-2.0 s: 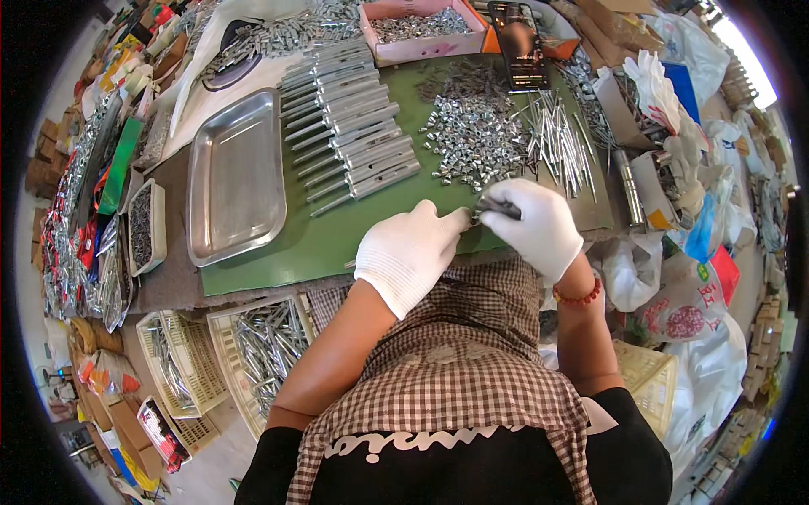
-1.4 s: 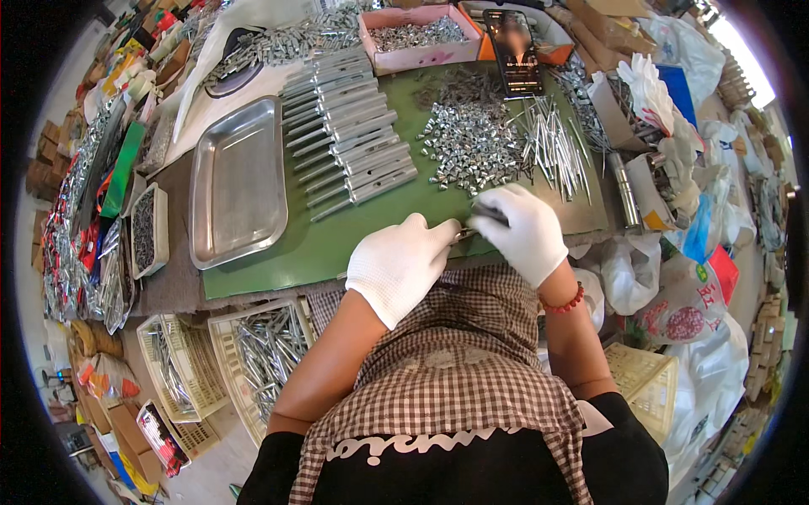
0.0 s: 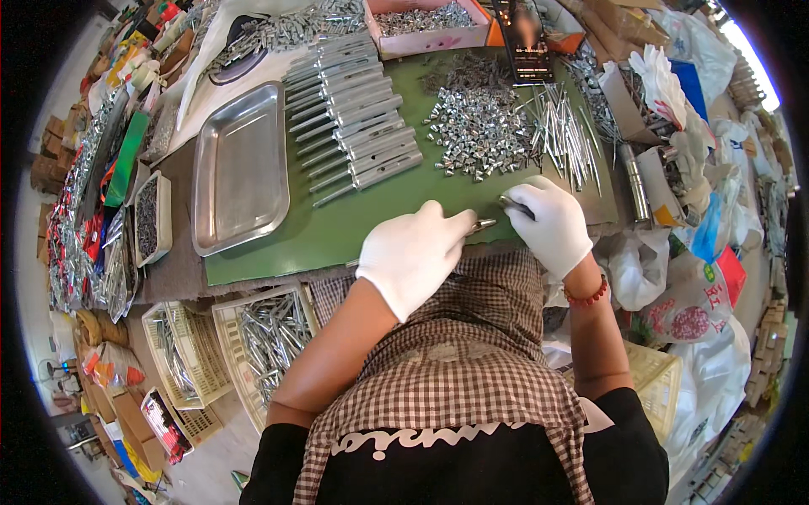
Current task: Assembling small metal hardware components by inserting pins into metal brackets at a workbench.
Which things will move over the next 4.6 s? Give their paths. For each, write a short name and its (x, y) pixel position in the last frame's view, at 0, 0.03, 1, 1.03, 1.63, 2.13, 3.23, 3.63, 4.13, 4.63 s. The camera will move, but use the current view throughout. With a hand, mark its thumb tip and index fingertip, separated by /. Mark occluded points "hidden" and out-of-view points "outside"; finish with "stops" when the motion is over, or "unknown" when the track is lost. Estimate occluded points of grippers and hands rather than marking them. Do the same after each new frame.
silver metal tube with rod: (442, 236) (445, 233) (440, 235) (440, 236) (436, 236) (419, 240) hidden hidden hidden hidden
small dark metal tool: (518, 207) (521, 207) (498, 220) (498, 220) (530, 191) (542, 197) hidden hidden hidden hidden
left hand: (454, 237)/(462, 223) (459, 234)/(466, 220) (461, 239)/(468, 226) (461, 240)/(468, 226) (463, 238)/(466, 224) (439, 242)/(426, 238) (301, 345)/(292, 346) (271, 360)/(263, 361) (293, 316)/(281, 319) (276, 328)/(274, 332)
right hand: (512, 210)/(510, 198) (513, 210)/(510, 197) (494, 223)/(490, 209) (494, 223)/(490, 210) (552, 161)/(516, 190) (565, 171)/(528, 199) (535, 175)/(519, 185) (534, 168)/(520, 182) stops

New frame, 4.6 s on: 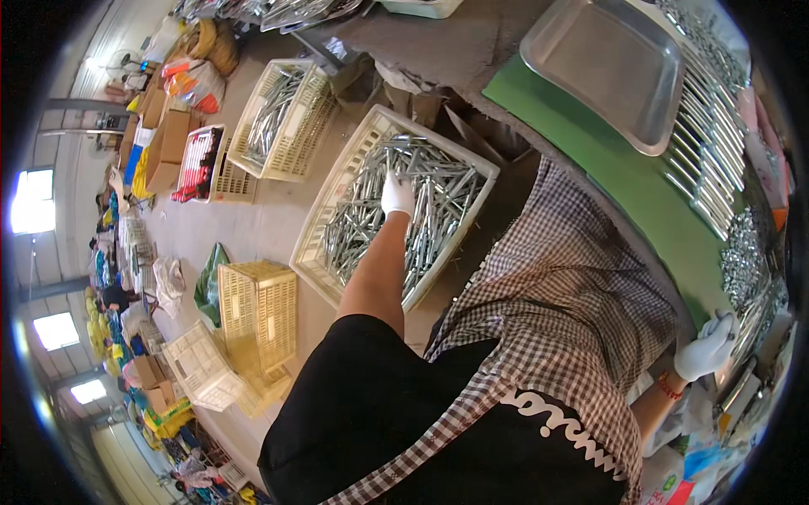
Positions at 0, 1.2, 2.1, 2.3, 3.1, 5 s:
left hand: (405, 176)/(398, 177) (352, 283)/(350, 286) (355, 199)/(354, 194) (333, 212)/(333, 208) (390, 287)/(383, 283) (354, 208)/(343, 193)
right hand: (731, 317)/(719, 310) (738, 296)/(725, 287) (733, 312)/(725, 305) (735, 308)/(727, 301) (739, 297)/(733, 287) (725, 300)/(723, 292)

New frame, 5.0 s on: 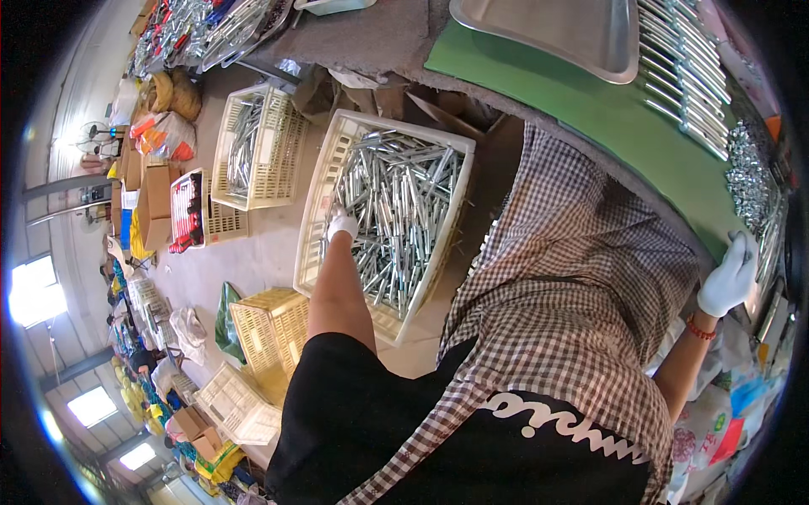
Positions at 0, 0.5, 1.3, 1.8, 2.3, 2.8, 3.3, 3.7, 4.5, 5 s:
silver metal tube with rod: (693, 134) (693, 134) (693, 134) (687, 148) (718, 219) (710, 226) (709, 224) (700, 222) (702, 223) (695, 233)
small dark metal tool: hidden hidden (727, 265) (720, 260) (747, 247) (730, 253) (738, 251) (754, 240) (746, 219) (719, 265)
left hand: (344, 219)/(330, 206) (360, 216)/(355, 218) (477, 134)/(481, 119) (685, 158)/(690, 143) (711, 232)/(726, 210) (705, 232)/(722, 225) (713, 230)/(728, 228) (703, 226)/(711, 221) (702, 227)/(714, 221) (701, 236)/(711, 227)
right hand: (740, 236)/(736, 228) (741, 238)/(738, 230) (723, 241)/(727, 245) (716, 241)/(719, 243) (747, 242)/(730, 221) (728, 246)/(718, 249) (734, 246)/(724, 250) (754, 230)/(752, 228) (743, 216)/(743, 208) (720, 257)/(727, 247)

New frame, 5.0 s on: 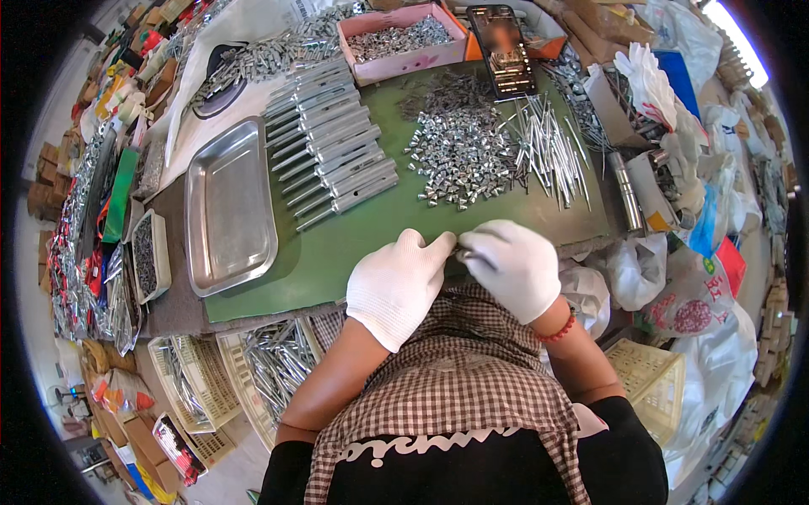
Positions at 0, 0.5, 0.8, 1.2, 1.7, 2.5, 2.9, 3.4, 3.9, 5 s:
silver metal tube with rod: (422, 270) (427, 261) (427, 259) (426, 260) (426, 260) (422, 263) (420, 260) (420, 262) (404, 269) hidden
silver metal tube with rod: (351, 199) (351, 199) (351, 199) (351, 199) (351, 199) (351, 199) (351, 199) (351, 199) (351, 199) (361, 221)
small dark metal tool: (478, 258) (499, 198) (497, 198) (490, 193) (501, 209) (481, 251) (481, 245) (507, 204) (512, 210) (491, 210)
left hand: (433, 263)/(443, 243) (435, 263)/(444, 248) (435, 262)/(445, 246) (435, 263)/(444, 246) (434, 261)/(443, 244) (435, 263)/(446, 244) (438, 263)/(447, 241) (443, 261)/(445, 246) (420, 270)/(413, 265) (381, 223)/(378, 201)
right hand: (474, 250)/(473, 237) (488, 200)/(498, 193) (487, 200)/(496, 194) (481, 195)/(492, 192) (493, 208)/(499, 206) (471, 252)/(471, 245) (471, 247)/(474, 237) (521, 175)/(493, 219) (526, 184)/(496, 217) (481, 213)/(458, 202)

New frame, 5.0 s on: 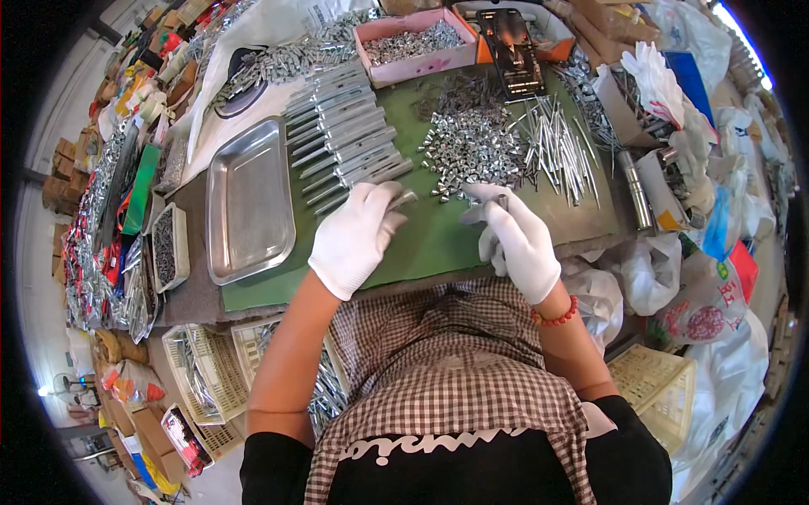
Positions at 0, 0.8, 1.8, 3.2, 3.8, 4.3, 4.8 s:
silver metal tube with rod: (377, 212) (437, 240) (444, 245) (441, 255) stops
small dark metal tool: (502, 203) (500, 219) (492, 228) hidden (501, 234) (492, 235) (479, 243)
left hand: (396, 216)/(394, 194) (446, 244)/(462, 224) (452, 243)/(460, 228) (450, 256)/(457, 240) (454, 256)/(460, 239) (451, 259)/(462, 238) (450, 262)/(456, 247)
right hand: (492, 206)/(470, 196) (486, 226)/(493, 232) (483, 227)/(485, 220) (504, 218)/(505, 212) (490, 237)/(483, 223) (482, 240)/(475, 227) (480, 243)/(468, 229)

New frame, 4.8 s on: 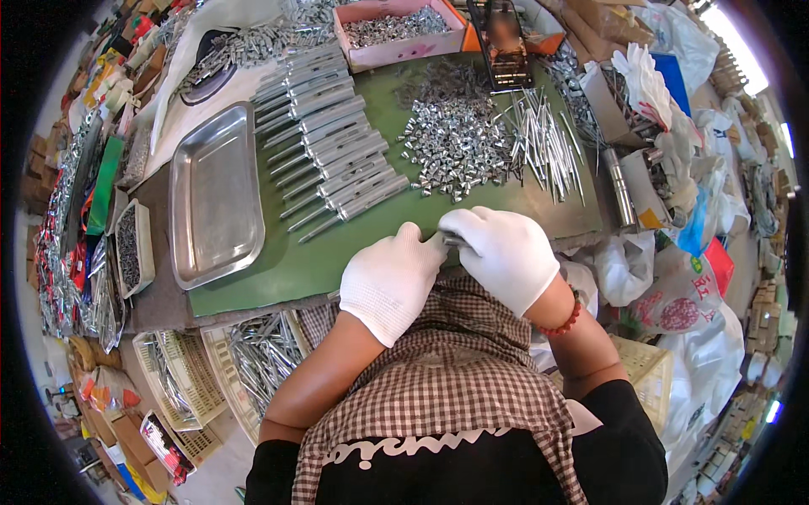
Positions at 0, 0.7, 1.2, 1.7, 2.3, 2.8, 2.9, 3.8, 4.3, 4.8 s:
small dark metal tool: (460, 241) (467, 242) (478, 232) (494, 225) (530, 219) (480, 238) (469, 241) (507, 213) (485, 242) (477, 239)
right hand: (462, 241)/(449, 226) (465, 238)/(466, 230) (464, 237)/(466, 227) (477, 228)/(481, 216) (494, 220)/(494, 209) (467, 233)/(452, 216) (463, 238)/(448, 210) (499, 210)/(492, 201) (471, 242)/(470, 234) (465, 241)/(470, 238)

